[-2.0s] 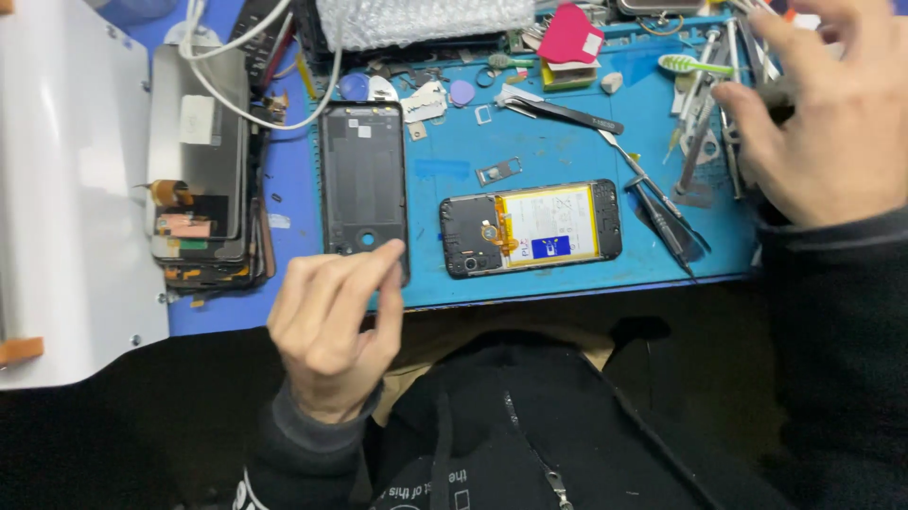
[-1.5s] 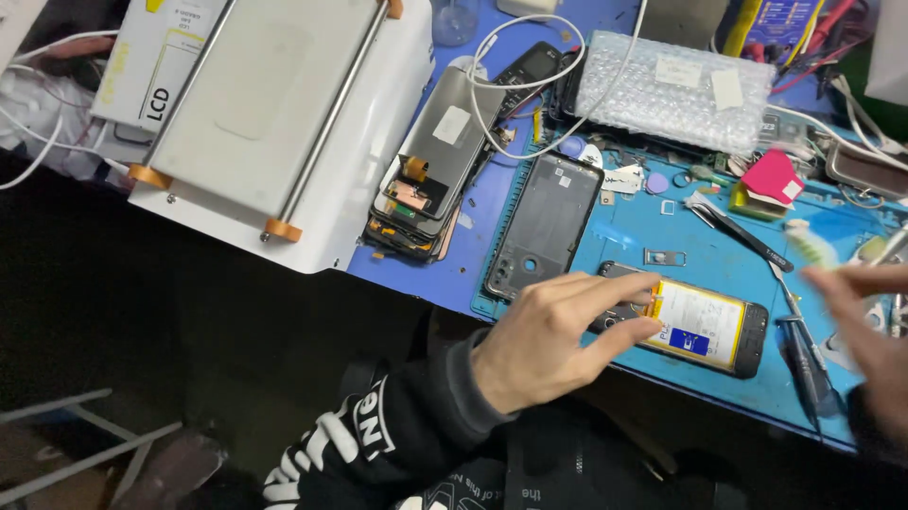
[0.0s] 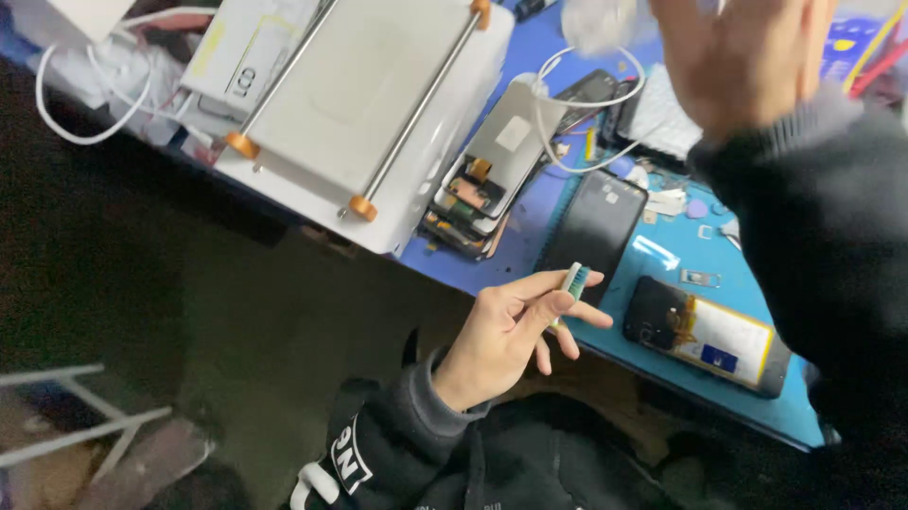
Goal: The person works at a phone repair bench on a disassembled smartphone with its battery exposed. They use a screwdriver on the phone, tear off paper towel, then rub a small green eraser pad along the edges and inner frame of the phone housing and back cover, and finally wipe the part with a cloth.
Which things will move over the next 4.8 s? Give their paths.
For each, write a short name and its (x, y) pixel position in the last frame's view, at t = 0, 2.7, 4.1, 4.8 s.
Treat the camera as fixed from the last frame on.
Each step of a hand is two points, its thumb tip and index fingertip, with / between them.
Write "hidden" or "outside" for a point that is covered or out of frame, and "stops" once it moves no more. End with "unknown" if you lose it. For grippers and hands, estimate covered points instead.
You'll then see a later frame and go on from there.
opened smartphone with exposed battery: (705, 336) (705, 336) (695, 349) (689, 355)
green and white toothbrush: (572, 288) (645, 327) (866, 388) (780, 337)
left hand: (569, 295)/(596, 278) (633, 342)/(660, 349) (684, 377)/(724, 284) (680, 385)/(698, 295)
right hand: (695, 79)/(704, 40) (787, 166)/(760, 161) (844, 388)/(874, 390) (768, 351)/(792, 341)

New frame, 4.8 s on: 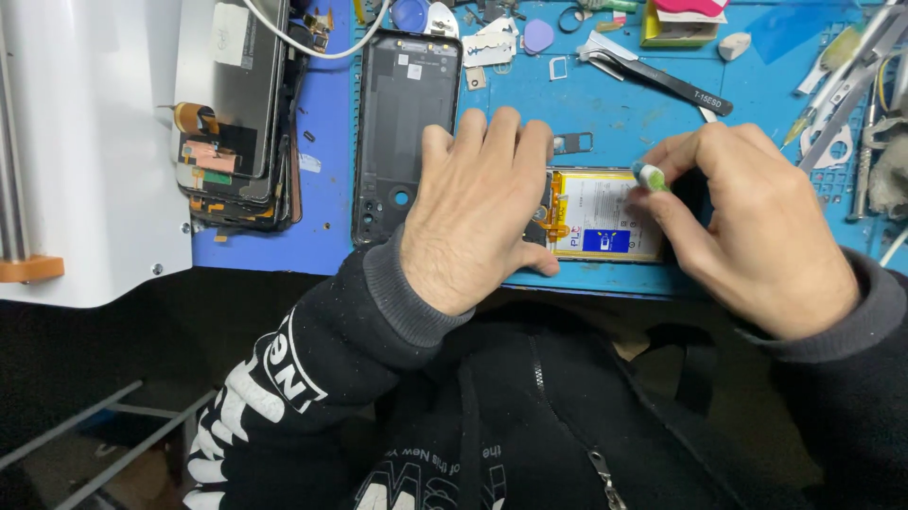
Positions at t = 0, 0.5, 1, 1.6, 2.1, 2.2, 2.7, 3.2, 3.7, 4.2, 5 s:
opened smartphone with exposed battery: (582, 215) (577, 219) (582, 235) (631, 195) (634, 156) (623, 164) (620, 189) (608, 214) (607, 225) (608, 226) (609, 194)
green and white toothbrush: (651, 177) (642, 187) (657, 240) (766, 198) (760, 224) (783, 228) (694, 254) (629, 298) (649, 251) (683, 202) (605, 343)
left hand: (550, 273)/(537, 152) (546, 268)/(547, 148) (525, 219)/(524, 200) (521, 234)/(459, 122) (642, 199)/(637, 137) (621, 194)/(630, 149) (607, 191)/(630, 158) (593, 222)/(619, 179) (591, 238)/(621, 194) (593, 240)/(624, 194) (600, 195)/(624, 157)
right hand: (648, 197)/(673, 175) (654, 198)/(674, 175) (682, 228)/(699, 223) (736, 196)/(781, 200) (725, 223)/(782, 244) (748, 242)/(790, 256) (754, 241)/(734, 229) (721, 192)/(700, 194) (743, 143)/(721, 140) (745, 156)/(720, 157) (683, 240)/(663, 235)

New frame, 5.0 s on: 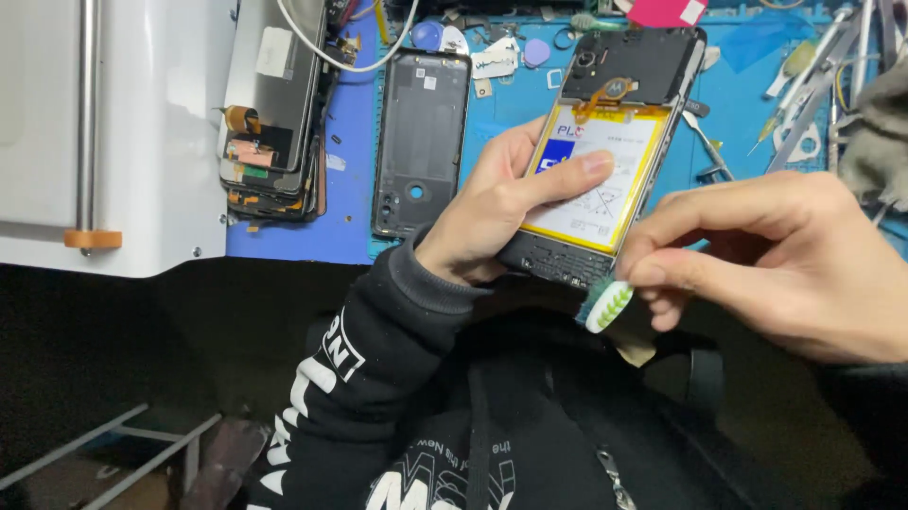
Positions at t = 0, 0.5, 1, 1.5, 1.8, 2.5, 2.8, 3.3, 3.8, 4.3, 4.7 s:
opened smartphone with exposed battery: (604, 156) (588, 133) (604, 177) (620, 176) (638, 179) (632, 177) (648, 150) (657, 110) (643, 121) (659, 130) (631, 153)
green and white toothbrush: (610, 303) (658, 166) (682, 197) hidden hidden hidden (854, 119) (731, 78) (743, 48) (744, 69) (672, 123)
left hand: (597, 157)/(617, 130) (585, 151)/(606, 123) (593, 194)/(616, 153) (615, 215)/(625, 151) (633, 230)/(633, 143) (653, 181)/(645, 154) (679, 161)/(662, 119) (665, 118)/(677, 65) (665, 124)/(673, 79) (691, 114)/(693, 68) (679, 130)/(694, 76)
right hand: (675, 201)/(657, 200) (673, 197)/(656, 196) (768, 120)/(746, 125) (737, 116)/(719, 115) (702, 159)/(691, 161) (710, 170)/(711, 156) outside/(902, 114) (796, 29)/(771, 38) (769, 31)/(741, 42) (786, 41)/(757, 43) (791, 48)/(766, 54)

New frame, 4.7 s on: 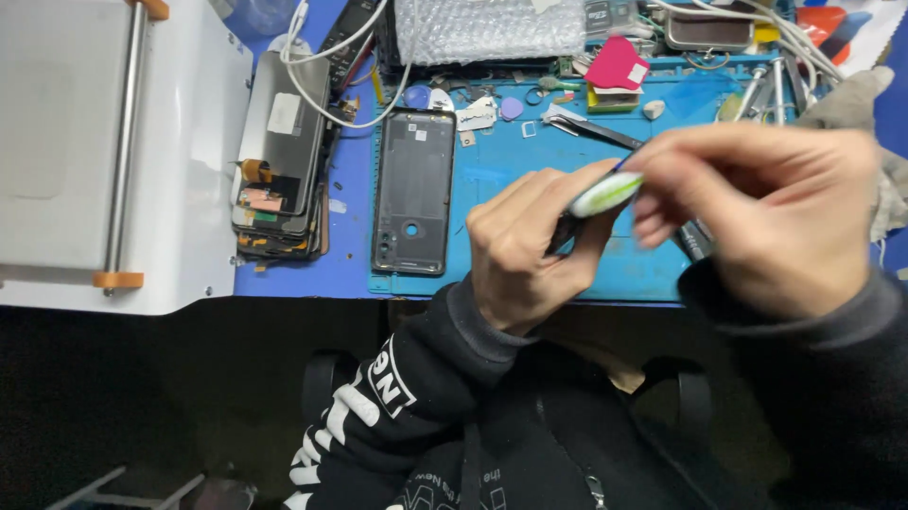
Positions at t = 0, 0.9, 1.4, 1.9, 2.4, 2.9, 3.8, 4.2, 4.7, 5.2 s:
opened smartphone with exposed battery: (579, 215) (624, 179) (635, 194) (569, 236) (572, 234) (577, 236) (560, 239) (600, 193) (587, 204) (545, 179)
green and white toothbrush: (610, 193) (634, 132) (705, 127) (663, 221) (615, 226) (561, 259) (768, 189) (740, 202) (704, 217) (668, 233)
left hand: (615, 198)/(616, 160) (661, 186)/(645, 155) (591, 228)/(592, 191) (538, 261)/(537, 236) (545, 264)/(548, 237) (543, 271)/(551, 239) (541, 257)/(536, 231) (540, 220)/(541, 200) (605, 259)/(602, 206) (542, 184)/(555, 166)
right hand: (685, 140)/(670, 143) (692, 150)/(683, 129) (742, 158)/(742, 140) (704, 202)/(694, 200) (631, 221)/(619, 219) (611, 230)/(599, 226) (777, 210)/(759, 200) (608, 272)/(600, 259) (640, 209)/(636, 204) (722, 207)/(713, 211)

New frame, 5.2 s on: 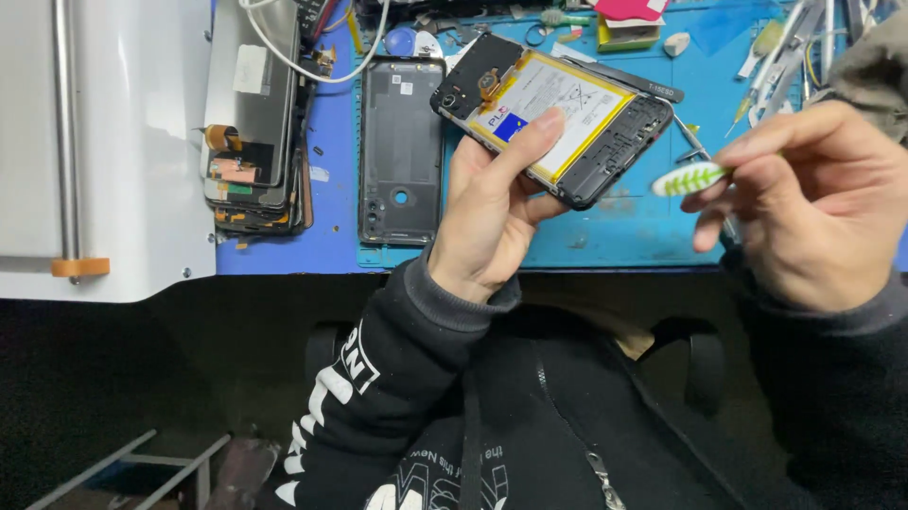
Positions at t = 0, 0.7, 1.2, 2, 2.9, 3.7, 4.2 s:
opened smartphone with exposed battery: (550, 120) (575, 133) (569, 134) (574, 122) (562, 128) (577, 115) (580, 136)
green and white toothbrush: (692, 180) (632, 214) (684, 162) (624, 212) (615, 210) (728, 197) (714, 186)
left hand: (546, 125)/(562, 104) (566, 137)/(581, 114) (566, 139)/(582, 114) (570, 130)/(583, 107) (567, 131)/(576, 105) (598, 156)/(577, 91) (592, 150)/(597, 101)
right hand: (760, 146)/(748, 152) (720, 150)/(713, 150) (734, 150)/(731, 156) (709, 149)/(699, 158) (691, 168)/(684, 164) (700, 200)/(691, 194) (739, 197)/(730, 184)

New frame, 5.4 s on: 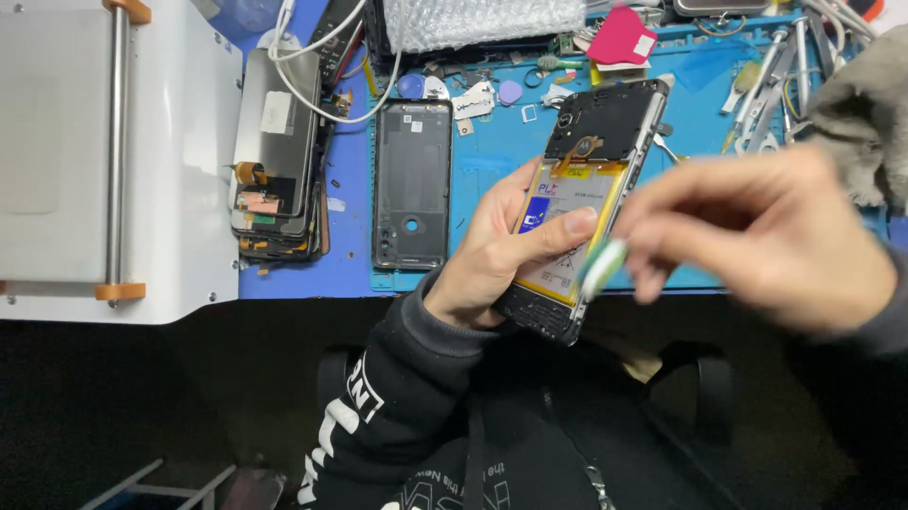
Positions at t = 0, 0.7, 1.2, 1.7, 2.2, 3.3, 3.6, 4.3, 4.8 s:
opened smartphone with exposed battery: (583, 210) (590, 225) (555, 209) (599, 259) (569, 258) (562, 251) (564, 247) (572, 216) (587, 213)
green and white toothbrush: (604, 266) (614, 269) (697, 114) (671, 152) (671, 152) hidden hidden hidden hidden
SIM card tray: hidden hidden hidden (529, 170) (529, 170) (536, 170) (539, 158) (542, 117) (542, 117)
left hand: (586, 217)/(602, 170) (594, 231)/(610, 180) (578, 219)/(575, 171) (604, 284)/(580, 225) (570, 307)/(579, 269) (558, 279)/(590, 271) (562, 274)/(595, 267) (566, 241)/(605, 229) (570, 255)/(601, 242)
right hand: (646, 229)/(629, 223) (666, 212)/(648, 209) (730, 114)/(729, 99) (712, 158)/(718, 139) (615, 238)/(596, 214) (545, 176)/(546, 153) (548, 161)/(558, 142) (573, 128)/(574, 91) (599, 184)/(589, 177)

